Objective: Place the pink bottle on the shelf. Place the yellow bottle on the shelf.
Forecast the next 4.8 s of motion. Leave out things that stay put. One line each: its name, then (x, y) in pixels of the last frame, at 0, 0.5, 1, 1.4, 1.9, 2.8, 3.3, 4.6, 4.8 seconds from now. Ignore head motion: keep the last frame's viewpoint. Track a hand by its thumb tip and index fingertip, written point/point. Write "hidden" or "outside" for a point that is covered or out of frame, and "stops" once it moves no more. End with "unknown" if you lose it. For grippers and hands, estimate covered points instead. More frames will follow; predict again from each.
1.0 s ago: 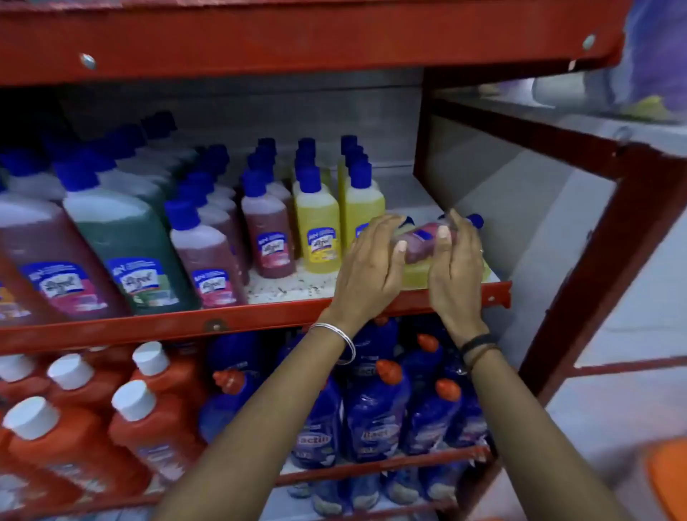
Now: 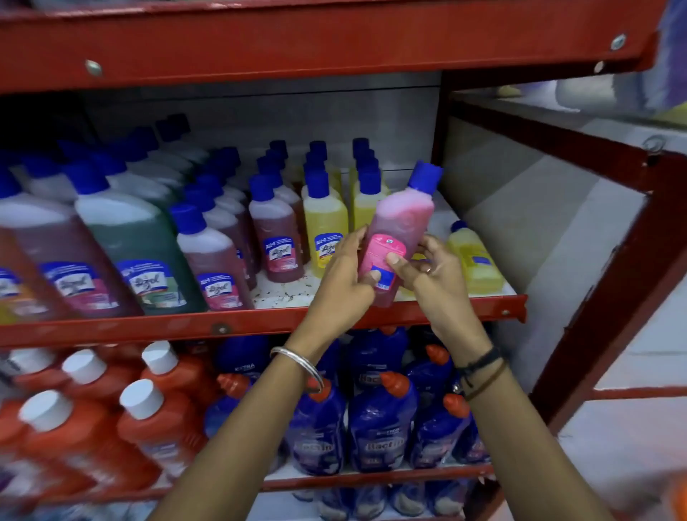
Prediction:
small pink bottle with blue cap: (395, 234) (282, 249) (282, 248) (276, 248) (274, 254) stops
small yellow bottle with blue cap: (421, 268) (421, 268) (421, 268) (421, 268) (420, 257) (345, 245) (337, 246) (329, 249) (329, 249)
small yellow bottle with blue cap: (473, 259) (473, 259) (473, 259) (473, 259) (473, 259) (473, 259) (473, 259) (466, 250) (434, 233)
left hand: (376, 274)/(370, 228) (279, 300)/(260, 259) (281, 310)/(268, 261) (290, 313)/(254, 262) (400, 274)/(399, 261) (333, 298)/(326, 251) (329, 307)/(324, 256) (460, 272)/(432, 247) (426, 273)/(427, 243)
right hand: (387, 257)/(393, 238) (294, 274)/(299, 245) (286, 273)/(293, 253) (290, 270)/(291, 260) (431, 258)/(442, 253) (353, 277)/(360, 252) (343, 266)/(343, 253) (466, 262)/(468, 263) (436, 261)/(445, 238)

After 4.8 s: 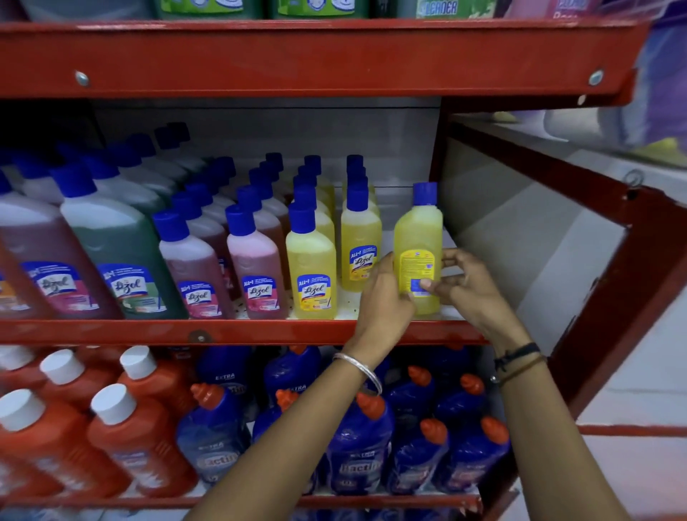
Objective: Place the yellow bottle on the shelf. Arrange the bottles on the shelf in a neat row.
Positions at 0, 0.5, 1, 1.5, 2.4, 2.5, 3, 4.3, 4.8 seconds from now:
small yellow bottle with blue cap: (419, 252) (374, 261) (370, 264) (375, 269) stops
left hand: (408, 293)/(411, 262) (368, 314)/(365, 278) (368, 321)/(345, 267) (335, 307)/(327, 273) (320, 327)/(289, 277) (311, 337)/(289, 280) (272, 311)/(233, 272) (192, 326)/(173, 289) (113, 317)/(85, 281)
right hand: (419, 281)/(430, 259) (384, 272)/(371, 272) (381, 275)/(371, 264) (403, 282)/(411, 265) (318, 285)/(316, 277) (318, 286)/(321, 276) (247, 315)/(273, 280) (174, 293)/(204, 293) (108, 303)/(158, 287)

